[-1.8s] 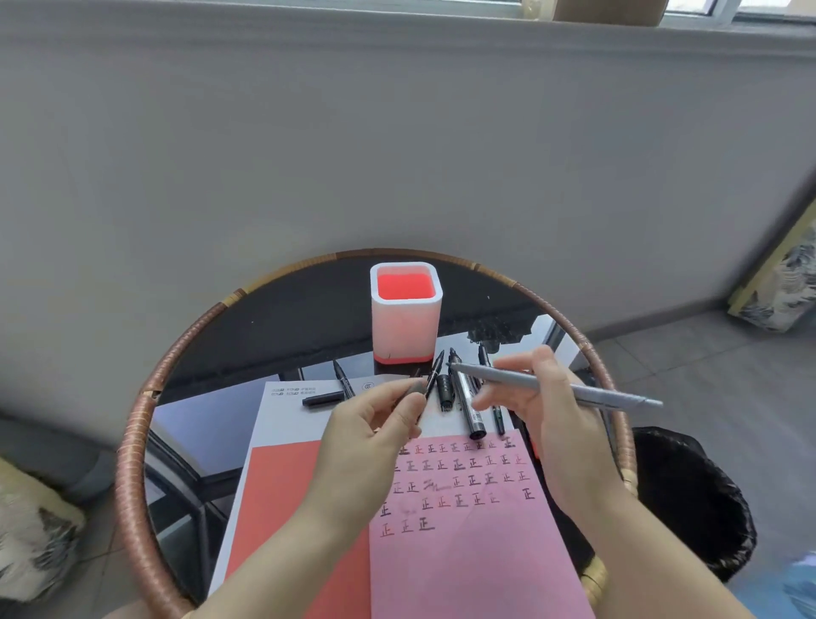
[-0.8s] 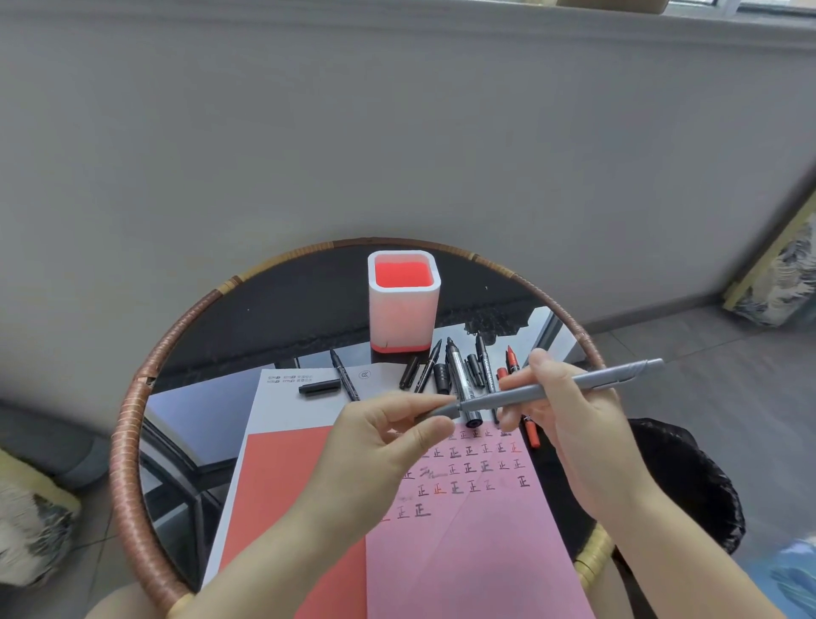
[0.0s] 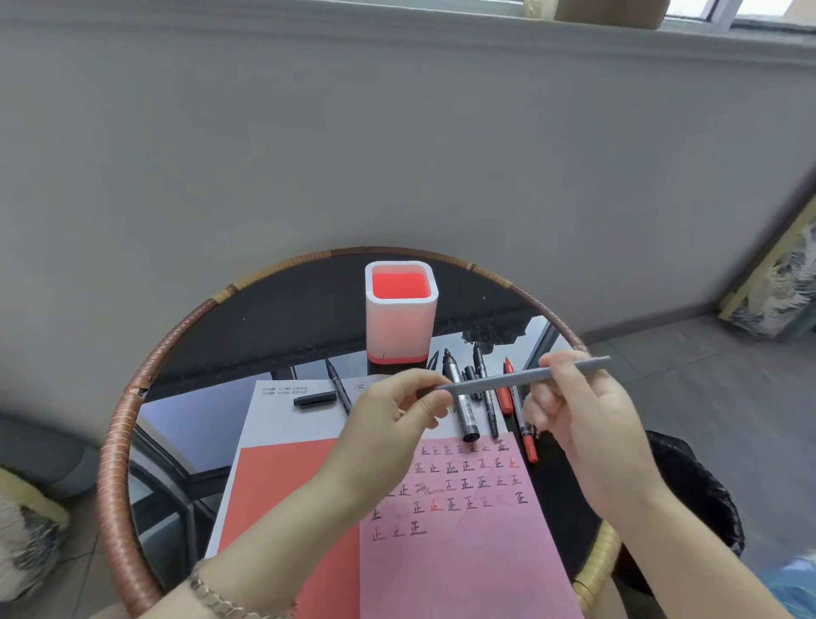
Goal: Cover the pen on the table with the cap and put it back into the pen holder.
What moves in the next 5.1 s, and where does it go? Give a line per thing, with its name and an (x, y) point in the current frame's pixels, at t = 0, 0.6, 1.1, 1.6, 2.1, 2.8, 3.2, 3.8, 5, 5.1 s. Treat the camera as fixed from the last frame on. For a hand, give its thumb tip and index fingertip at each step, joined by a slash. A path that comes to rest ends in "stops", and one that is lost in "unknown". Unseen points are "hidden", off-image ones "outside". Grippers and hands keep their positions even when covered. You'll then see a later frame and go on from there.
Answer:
gray pen: (525, 376) (427, 275) stops
slim black pen: hidden hidden (568, 400) (611, 390) (543, 384) (514, 405) (512, 416) (494, 407) (420, 294) (420, 294)
slim black pen cap: hidden hidden hidden (575, 408) (445, 363) (429, 393) (452, 409) (444, 395) (425, 288) (425, 288)
red marker pen: (520, 411) (520, 411) (520, 411) (520, 411) (520, 411) (520, 411) (520, 411) (520, 411) (605, 427) (606, 425)
left hand: (447, 393)/(463, 396) (426, 382)/(438, 384) (551, 393)/(532, 382) (562, 441)/(561, 426) (449, 356)/(463, 353) (445, 387)/(461, 387) (476, 404)/(486, 420) (467, 393)/(465, 394) (515, 389)/(517, 373) (520, 392)/(520, 364)
right hand: (544, 349)/(542, 372) (417, 274)/(420, 271) (577, 417)/(579, 394) (622, 400)/(616, 385) (537, 386)/(534, 383) (499, 409)/(493, 404) (488, 417)/(481, 411) (464, 406)/(446, 379) (593, 377)/(585, 366) (595, 398)/(594, 382)

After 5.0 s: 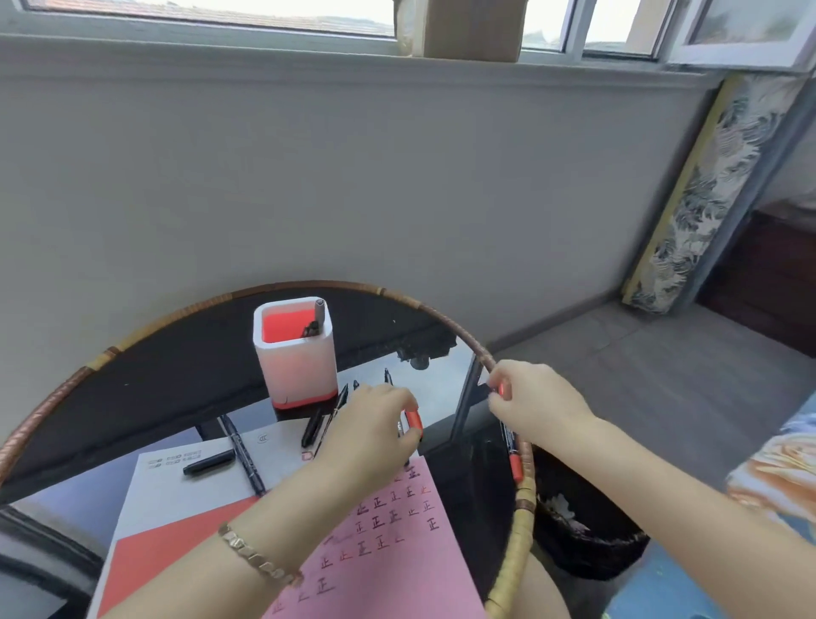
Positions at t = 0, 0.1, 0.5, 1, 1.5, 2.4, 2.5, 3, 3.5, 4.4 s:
red marker pen: (509, 434) (512, 431) (494, 409) (413, 412) (369, 421) (354, 418) (355, 417) (316, 392) (267, 320) (269, 337)
red pen cap: (412, 417) (415, 418) (428, 402) (332, 384) (307, 391) (316, 401) (316, 401) (259, 352) (264, 314) (260, 331)
slim black pen: (388, 376) (388, 376) (388, 376) (388, 376) (388, 376) (388, 376) (388, 376) (388, 376) (388, 376) (477, 388)
left hand: (420, 413)/(422, 395) (426, 414)/(426, 385) (438, 394)/(442, 391) (312, 362)/(333, 367) (285, 376)/(310, 379) (327, 389)/(336, 394) (324, 391)/(336, 396) (258, 330)/(281, 339) (279, 312)/(276, 315) (389, 406)/(391, 382)
right hand: (491, 387)/(486, 377) (497, 407)/(498, 390) (504, 421)/(501, 394) (413, 425)/(403, 405) (373, 436)/(365, 416) (367, 424)/(354, 414) (364, 426)/(355, 421) (337, 427)/(327, 393) (402, 421)/(403, 391) (492, 405)/(475, 381)

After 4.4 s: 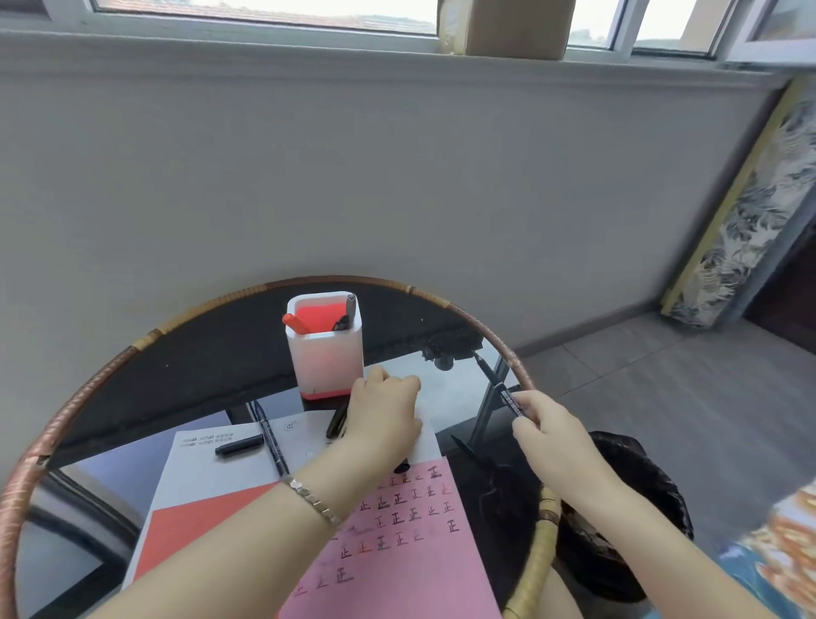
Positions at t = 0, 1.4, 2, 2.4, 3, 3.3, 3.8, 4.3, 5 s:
slim black pen: (504, 393) (432, 439) (434, 461) (431, 461) (336, 382) (292, 271) (335, 316) (330, 325) (330, 325)
slim black pen cap: hidden (347, 421) (354, 441) (368, 454) (269, 372) (261, 262) (333, 312) stops
thick silver and black marker: (402, 465) (402, 465) (402, 465) (402, 465) (402, 465) (386, 417) (423, 411) (454, 433) (424, 440)
thick black marker cap: (361, 426) (361, 426) (361, 426) (361, 426) (361, 426) (361, 426) (361, 426) (377, 432) (323, 438)
left hand: (411, 404)/(414, 381) (340, 416)/(352, 411) (362, 434)/(373, 431) (375, 449)/(387, 455) (299, 363)/(292, 373) (272, 258)/(266, 257) (326, 354)/(333, 339) (370, 422)/(385, 397) (315, 388)/(328, 436)
right hand: (516, 411)/(500, 386) (436, 453)/(437, 450) (427, 474)/(425, 460) (408, 472)/(408, 447) (391, 398)/(387, 405) (388, 425)/(399, 384) (428, 429)/(427, 393) (456, 449)/(450, 415) (430, 438)/(422, 432)

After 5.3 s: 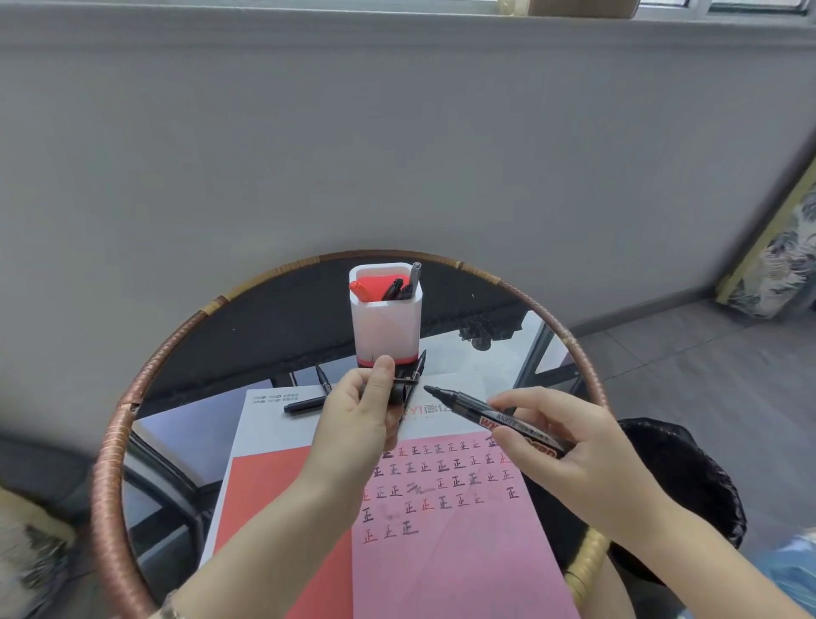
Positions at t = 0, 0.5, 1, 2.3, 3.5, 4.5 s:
thick silver and black marker: (497, 421) (500, 432) (478, 419) hidden hidden hidden
thick black marker cap: (396, 389) (422, 414) (413, 403) hidden hidden hidden
slim black pen: (417, 371) (417, 371) (417, 371) (417, 371) (497, 379) (482, 404)
slim black pen cap: hidden hidden hidden hidden (402, 380) (375, 378)
left hand: (387, 351)/(397, 390) (438, 391)/(436, 420) (438, 382)/(429, 411) (416, 378)/(422, 384) (411, 378)/(398, 361) (381, 374)/(392, 362)
right hand: (483, 435)/(478, 398) (480, 448)/(468, 412) (460, 429)/(454, 419) (595, 373)/(588, 370) (497, 406)/(495, 379) (487, 417)/(480, 410)

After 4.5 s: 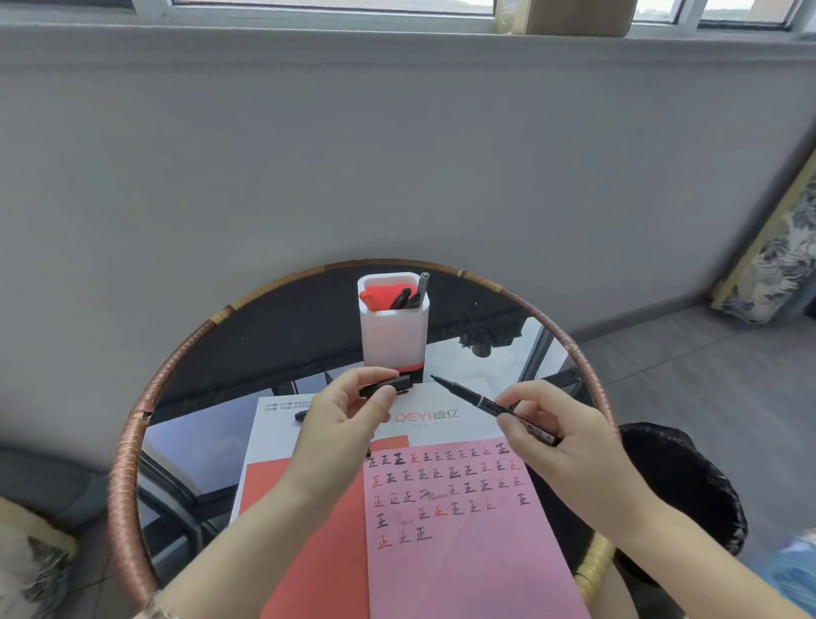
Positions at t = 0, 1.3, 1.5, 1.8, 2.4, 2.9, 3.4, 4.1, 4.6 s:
slim black pen: (497, 410) (468, 422) (461, 406) (470, 324) (380, 288) hidden hidden hidden hidden
slim black pen cap: (388, 385) (417, 411) (422, 394) (467, 294) (398, 271) hidden hidden hidden hidden
slim black pen: (335, 401) (335, 401) (335, 401) (335, 401) (335, 401) (305, 400) (330, 371) (426, 396) (428, 413)
slim black pen cap: (301, 416) (301, 416) (301, 416) (301, 409) (300, 394) (241, 414) (259, 419) (348, 400) (377, 425)
left hand: (392, 382)/(403, 370) (438, 409)/(443, 411) (441, 386)/(448, 392) (344, 397)/(341, 384) (302, 388)/(314, 380) (251, 410)/(257, 397) (268, 416)/(275, 401) (360, 402)/(370, 387) (395, 425)/(412, 421)
right hand: (496, 423)/(490, 416) (461, 432)/(454, 416) (451, 413)/(425, 387) (463, 318)/(454, 308) (399, 272)/(388, 252) (339, 397)/(338, 373) (378, 373)/(359, 364) (453, 417)/(440, 396) (428, 433)/(419, 415)

